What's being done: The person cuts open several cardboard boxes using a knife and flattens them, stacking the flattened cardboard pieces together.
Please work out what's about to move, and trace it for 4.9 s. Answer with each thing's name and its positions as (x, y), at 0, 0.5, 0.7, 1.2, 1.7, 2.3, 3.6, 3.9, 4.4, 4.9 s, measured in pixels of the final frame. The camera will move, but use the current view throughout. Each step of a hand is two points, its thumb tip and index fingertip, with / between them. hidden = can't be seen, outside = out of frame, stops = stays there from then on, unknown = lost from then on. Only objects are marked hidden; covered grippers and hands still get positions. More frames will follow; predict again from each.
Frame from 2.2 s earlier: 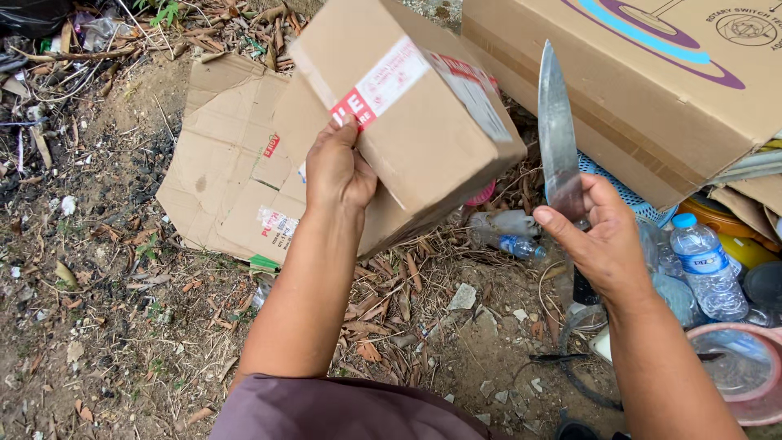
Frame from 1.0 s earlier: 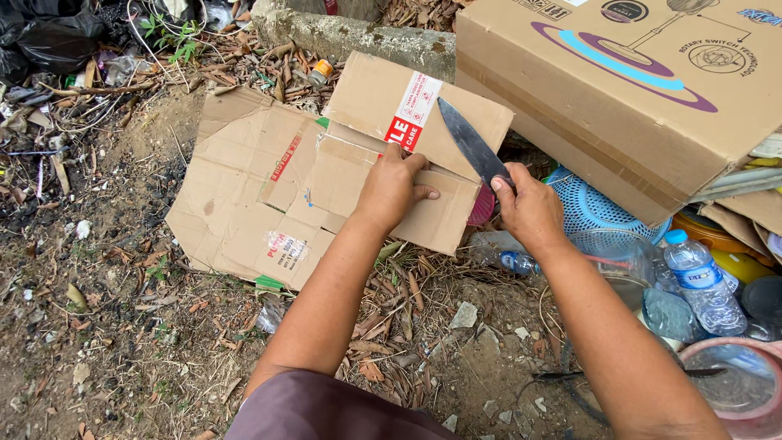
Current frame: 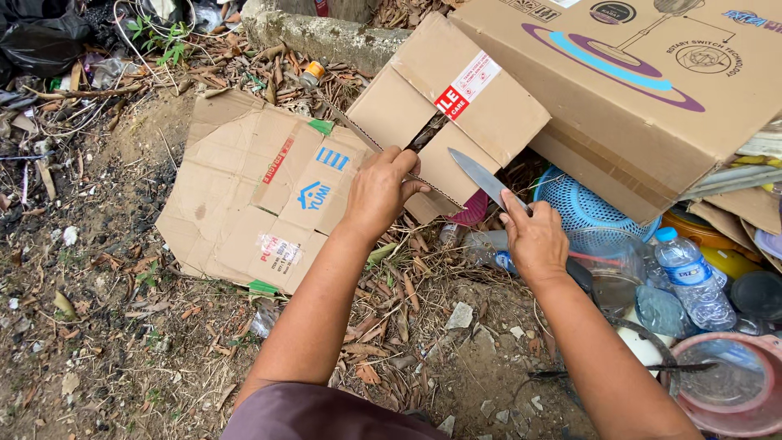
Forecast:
kitchen knife with black handle: (503, 196) (577, 175) (553, 159) (507, 157) (623, 51) (384, 213) (425, 260) (448, 280) (433, 282) (434, 301)
small cardboard box with red FRAGILE tape: (442, 116) (415, 117) (428, 120) (456, 176) (423, 110) (360, 179) (366, 204) (392, 201) (397, 231) (402, 230)
left hand: (428, 187)/(411, 170) (388, 182)/(374, 167) (409, 196)/(398, 181) (435, 251)/(431, 236) (377, 224)/(360, 183) (418, 262)/(418, 257) (344, 212)/(338, 180) (323, 241)/(343, 219) (353, 288)/(356, 273) (340, 253)/(309, 236)
right hand: (504, 218)/(504, 192) (573, 200)/(587, 175) (519, 191)/(556, 163) (527, 170)/(535, 164) (572, 92)/(586, 93) (405, 215)/(395, 199) (439, 248)/(427, 230) (474, 275)/(455, 254) (443, 288)/(440, 277) (449, 315)/(439, 293)

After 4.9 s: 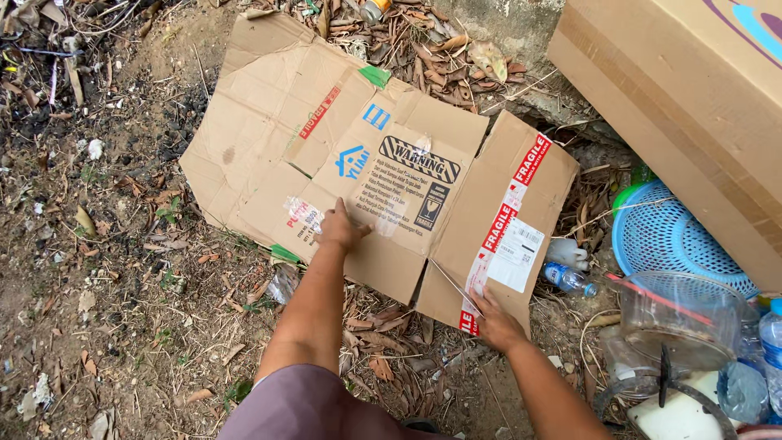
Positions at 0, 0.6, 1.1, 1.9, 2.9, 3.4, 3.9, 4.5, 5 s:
kitchen knife with black handle: (466, 297) (480, 302) (495, 307) outside outside outside outside outside (699, 129)
small cardboard box with red FRAGILE tape: (446, 214) (426, 163) (320, 162) (296, 148) (304, 162) stops
large Miyako fan cardboard box: (690, 104) (690, 104) (690, 104) (690, 104) outside outside outside (589, 98) (567, 73)
left hand: (373, 229)/(341, 202) (326, 203)/(319, 190) (305, 246)/(295, 251) (422, 148)/(394, 146) (547, 27)/(493, 43) (538, 24)/(529, 30) outside (511, 153)/(466, 48) (486, 136)/(544, 78)
right hand: (479, 316)/(472, 290) (504, 283)/(508, 266) (484, 272)/(487, 254) outside outside outside outside outside (777, 175)/(705, 108)

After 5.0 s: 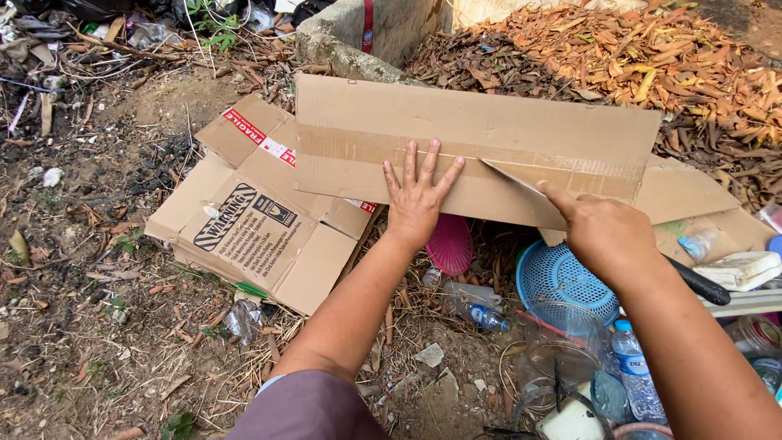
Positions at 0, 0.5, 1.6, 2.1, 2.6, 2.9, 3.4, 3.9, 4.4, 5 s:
kitchen knife with black handle: (544, 196) (562, 195) (743, 211) (554, 185) (445, 185) (444, 170) (441, 139) (457, 142) (474, 146) (621, 186)
large Miyako fan cardboard box: (470, 153) (469, 152) (462, 153) (484, 145) (485, 165) (514, 148) (547, 132) (533, 127) (536, 131) (525, 135)
left hand: (425, 194)/(462, 159) (421, 195)/(463, 159) (429, 190)/(474, 159) (446, 199)/(467, 169) (348, 176)/(293, 176) (362, 157)/(323, 144) (400, 142)/(349, 116) (390, 142)/(340, 118) (391, 143)/(341, 119) (378, 145)/(331, 120)
right hand: (582, 223)/(546, 185) (555, 200)/(534, 174) outside/(753, 201) (582, 208)/(529, 163) (458, 189)/(417, 166) (461, 185)/(415, 151) (458, 155)/(408, 123) (477, 160)/(429, 129) (492, 157)/(442, 126) (644, 215)/(584, 176)

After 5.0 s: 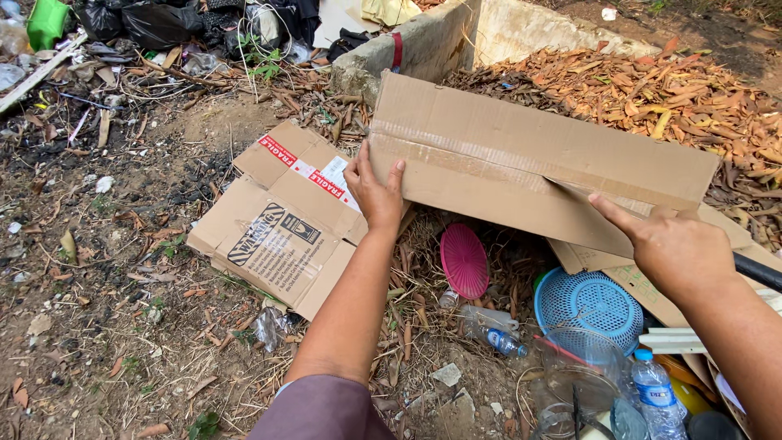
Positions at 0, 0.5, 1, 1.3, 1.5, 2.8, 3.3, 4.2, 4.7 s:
kitchen knife with black handle: (623, 208) (538, 212) (532, 210) (628, 222) (658, 224) (720, 258) (520, 179) (490, 209) (506, 170)
large Miyako fan cardboard box: (535, 161) (504, 158) (496, 162) (490, 167) (481, 167) (477, 182) (503, 198) (495, 204) (501, 220)
left hand: (402, 162)/(362, 139) (475, 190)/(472, 166) (463, 189)/(462, 159) (463, 197)/(463, 164) (486, 214)/(458, 166) (473, 228)/(457, 190) (485, 252)/(479, 229) (386, 217)/(323, 186) (383, 234)/(322, 203)
right hand: (644, 235)/(589, 198) (539, 242)/(524, 208) (528, 236)/(527, 210) (620, 239)/(625, 212) (650, 246)/(659, 219) (728, 276)/(722, 274) (498, 196)/(523, 148) (468, 230)/(498, 164) (518, 187)/(514, 172)

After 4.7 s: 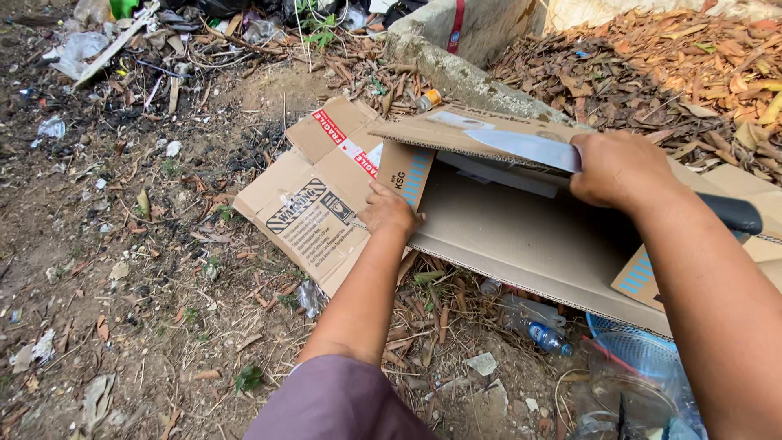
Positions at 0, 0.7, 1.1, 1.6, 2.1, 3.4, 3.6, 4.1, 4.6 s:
kitchen knife with black handle: (568, 158) (575, 180) (613, 192) hidden hidden (604, 302) (591, 301) (586, 426) (588, 334)
large Miyako fan cardboard box: (556, 214) (559, 219) (557, 219) (658, 123) (677, 163) (498, 256) (498, 256) (490, 258) (476, 252)
left hand: (423, 220)/(364, 184) (401, 195)/(381, 156) (369, 208)/(378, 189) (415, 175)/(395, 152) (438, 180)/(408, 187) (435, 243)/(414, 201) (435, 248)/(419, 216) (406, 233)/(369, 205) (386, 222)/(369, 195)
right hand: (581, 179)/(577, 160) (588, 204)/(585, 177) (619, 219)/(621, 196) outside outside (592, 310)/(609, 309) (578, 312)/(607, 298) (593, 338)/(570, 350) (571, 317)/(569, 323)

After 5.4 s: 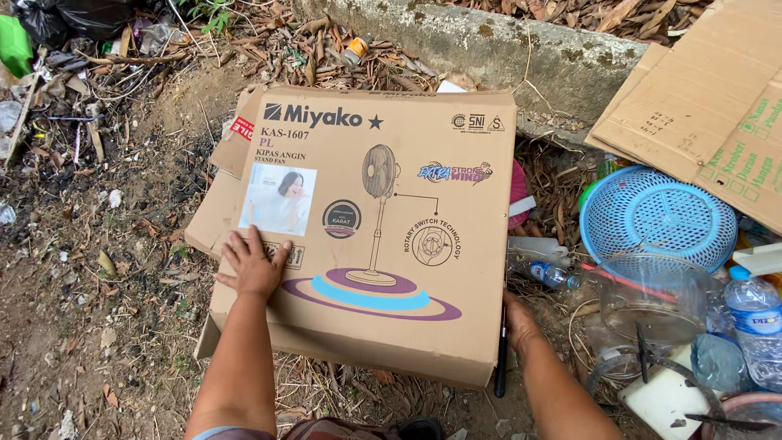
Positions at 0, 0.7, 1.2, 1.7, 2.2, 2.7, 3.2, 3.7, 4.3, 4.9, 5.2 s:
kitchen knife with black handle: (502, 348) (611, 289) (760, 207) (690, 216) (512, 152) (560, 178) (650, 331) (750, 397) (713, 240) (478, 296) (536, 339)
large Miyako fan cardboard box: (373, 232) (421, 147) (511, 114) (523, 173) (543, 247) (537, 267) (541, 247) (548, 253) (276, 212) (270, 270) (286, 281)
left hand: (284, 244)/(247, 229) (209, 175)/(198, 186) (225, 52)/(175, 15) (297, 57)/(316, 57) (371, 188)/(358, 156) (407, 204)/(384, 116) (379, 174)/(385, 109) (354, 148)/(344, 136) outside (277, 313)/(247, 283) (311, 325)/(284, 295)
right hand: (498, 286)/(486, 289) (592, 189)/(573, 185) outside/(736, 150) (680, 248)/(673, 240) (474, 161)/(456, 159) (548, 220)/(519, 212) (679, 355)/(686, 348) (721, 381)/(731, 364) (648, 244)/(693, 210) (487, 313)/(487, 287) (556, 349)/(533, 341)

